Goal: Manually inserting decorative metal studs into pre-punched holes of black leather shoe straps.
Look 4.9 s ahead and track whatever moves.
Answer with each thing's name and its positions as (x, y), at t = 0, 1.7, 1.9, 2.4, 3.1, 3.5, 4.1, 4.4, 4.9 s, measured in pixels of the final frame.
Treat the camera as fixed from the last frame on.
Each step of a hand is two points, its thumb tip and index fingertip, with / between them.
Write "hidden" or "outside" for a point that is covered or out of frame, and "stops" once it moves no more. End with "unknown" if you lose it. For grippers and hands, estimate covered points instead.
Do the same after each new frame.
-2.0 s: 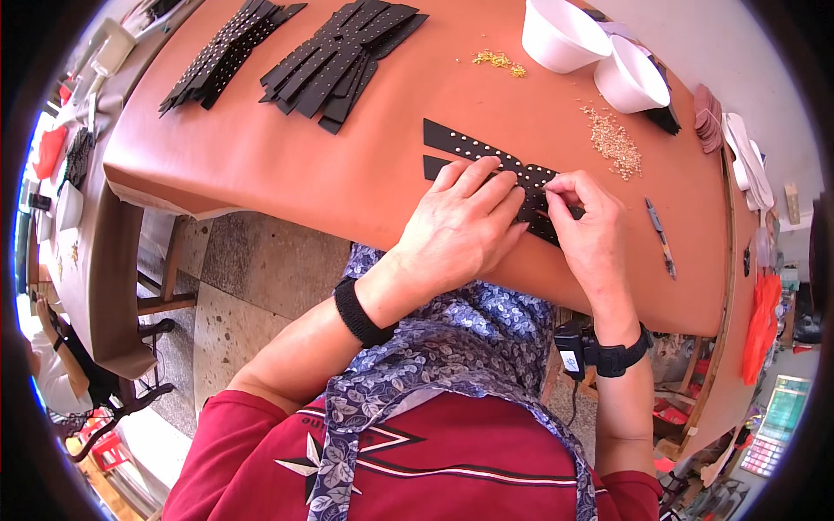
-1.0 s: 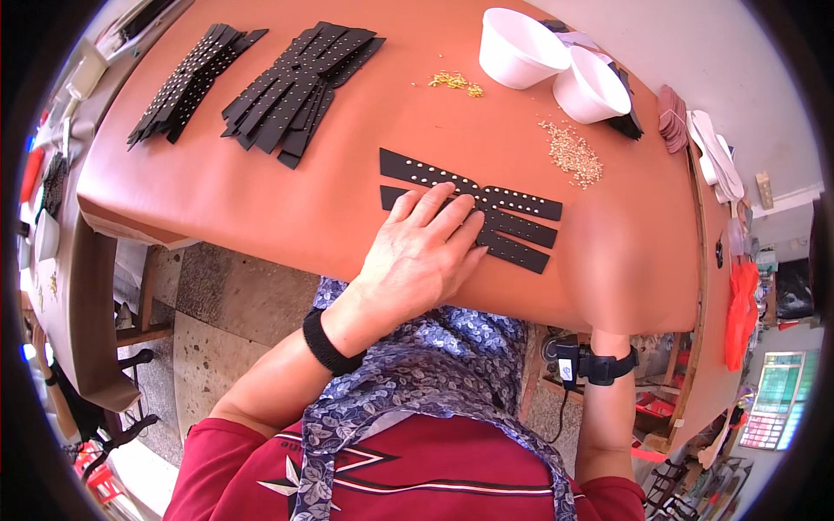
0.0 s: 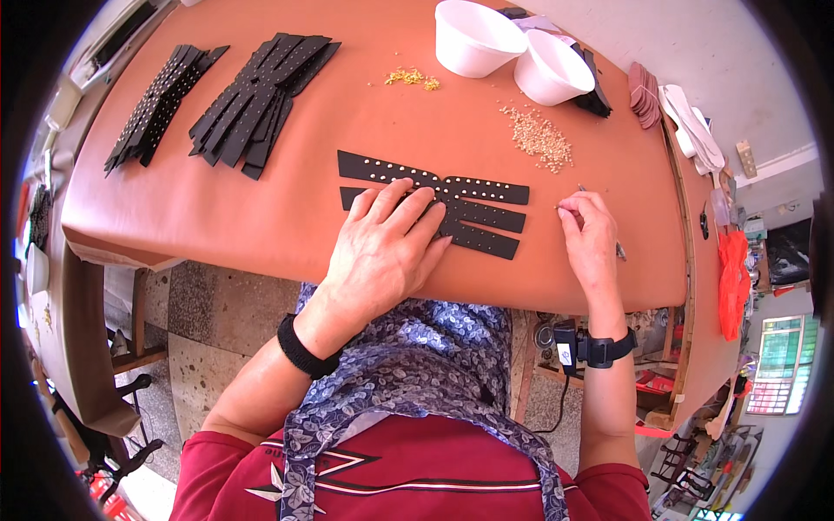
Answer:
small gold metal stud: (558, 208) (556, 213) (562, 211) (462, 200) (457, 200) (457, 200) hidden hidden hidden
right hand: (562, 211)/(563, 207) (559, 216)/(562, 212) (566, 215)/(569, 212) (467, 206)/(470, 198) (464, 204)/(464, 196) (466, 204)/(467, 196) (483, 222)/(471, 190) (468, 226)/(470, 198) (466, 230)/(469, 213)

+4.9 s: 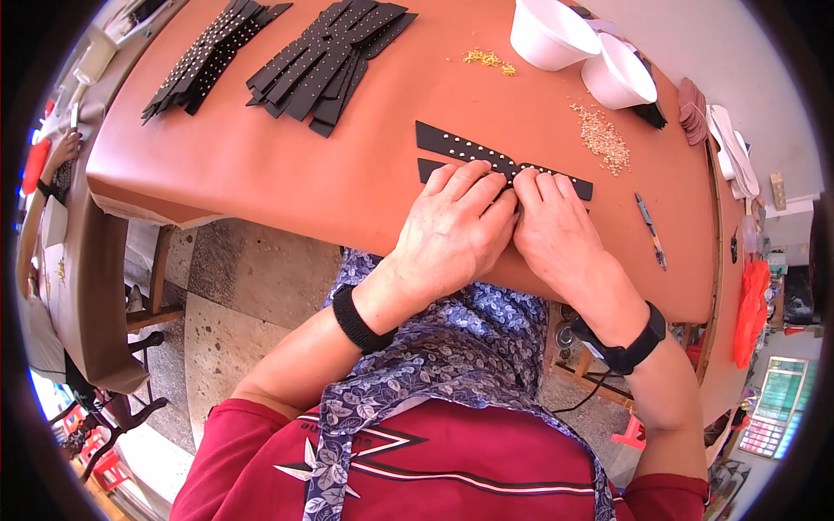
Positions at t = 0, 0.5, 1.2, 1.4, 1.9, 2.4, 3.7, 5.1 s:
small gold metal stud: hidden hidden hidden hidden (600, 165) (596, 184) (582, 186) hidden
right hand: (526, 219)/(530, 203) (540, 215)/(528, 179) (615, 204)/(610, 185) (608, 183)/(606, 171) (603, 166)/(606, 166) (596, 191)/(602, 189) (584, 190)/(587, 189) (604, 211)/(608, 210)

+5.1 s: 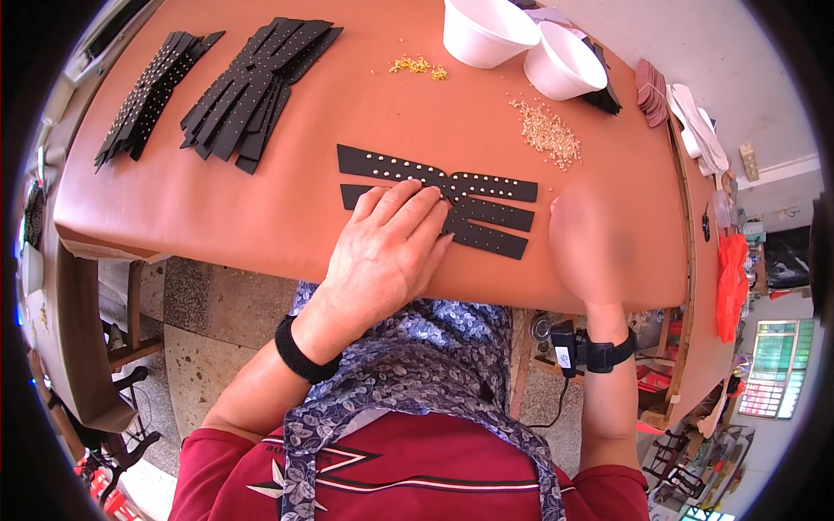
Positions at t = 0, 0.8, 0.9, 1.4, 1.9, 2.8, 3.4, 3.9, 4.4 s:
right hand: (556, 206)/(560, 205) (548, 191)/(552, 190) (538, 189)/(541, 188) (462, 191)/(465, 185) (467, 194)/(464, 183) (463, 205)/(458, 187) (484, 205)/(484, 193) (473, 204)/(478, 198) (556, 214)/(561, 212)

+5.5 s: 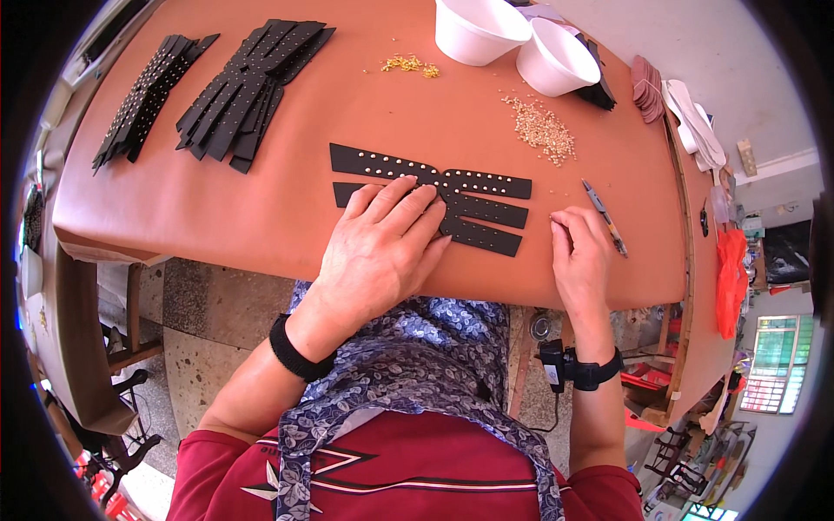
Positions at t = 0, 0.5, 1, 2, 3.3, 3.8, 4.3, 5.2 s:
right hand: (555, 224)/(557, 219) (559, 224)/(562, 220) (566, 220)/(570, 216) (568, 212)/(569, 206) (551, 231)/(548, 208) (563, 225)/(563, 214) (555, 223)/(559, 221) (554, 239)/(557, 230)

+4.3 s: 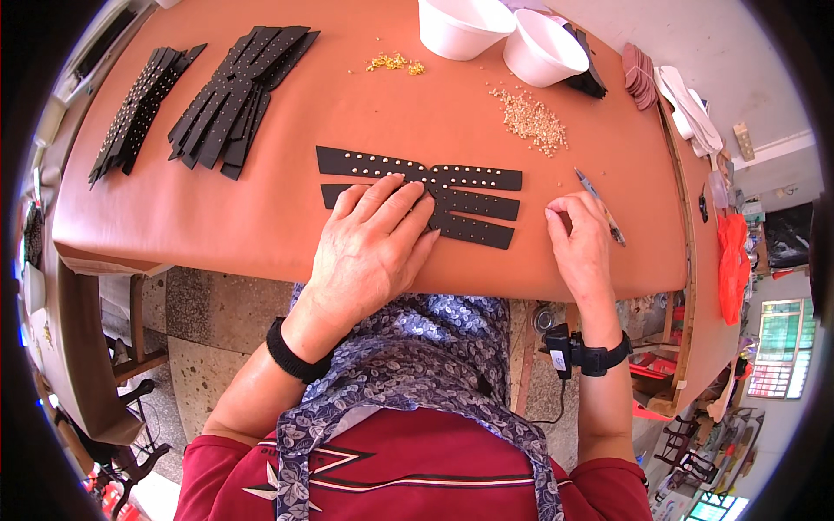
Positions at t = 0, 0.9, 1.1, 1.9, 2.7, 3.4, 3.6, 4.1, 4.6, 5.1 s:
small gold metal stud: (546, 208) (546, 219) (547, 218) (520, 211) (447, 187) (449, 187) (448, 186) (448, 189) hidden hidden
right hand: (549, 213)/(553, 211) (548, 229)/(551, 220) (550, 227)/(555, 223) (523, 218)/(527, 214) (455, 193)/(459, 185) (455, 195)/(458, 186) (455, 194)/(458, 184) (457, 200)/(453, 190) (472, 201)/(462, 182) (459, 218)/(454, 187)

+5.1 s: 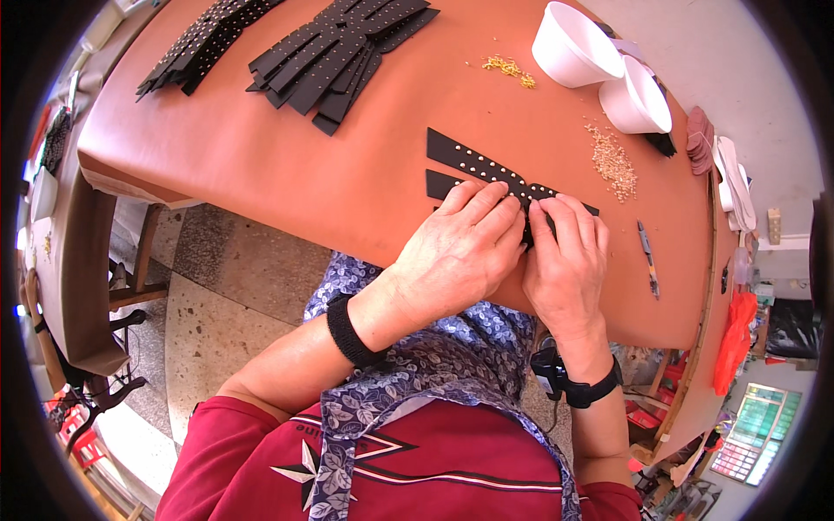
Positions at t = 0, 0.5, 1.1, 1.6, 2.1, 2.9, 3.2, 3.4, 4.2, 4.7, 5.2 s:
left hand: (509, 250)/(518, 216) (507, 248)/(518, 215) (506, 245)/(520, 213) (509, 244)/(520, 214) (508, 243)/(519, 212) (514, 253)/(524, 205) (497, 248)/(511, 200) (497, 246)/(512, 198) (497, 219)/(506, 201) (490, 215)/(502, 205) (490, 219)/(505, 210)
right hand: (536, 237)/(539, 206) (533, 236)/(535, 206) (543, 235)/(537, 201) (534, 231)/(540, 199) (535, 232)/(534, 200) (631, 266)/(634, 244) (635, 263)/(636, 246) (616, 260)/(621, 245) (612, 250)/(615, 243) (611, 248)/(613, 244) (607, 235)/(614, 226)

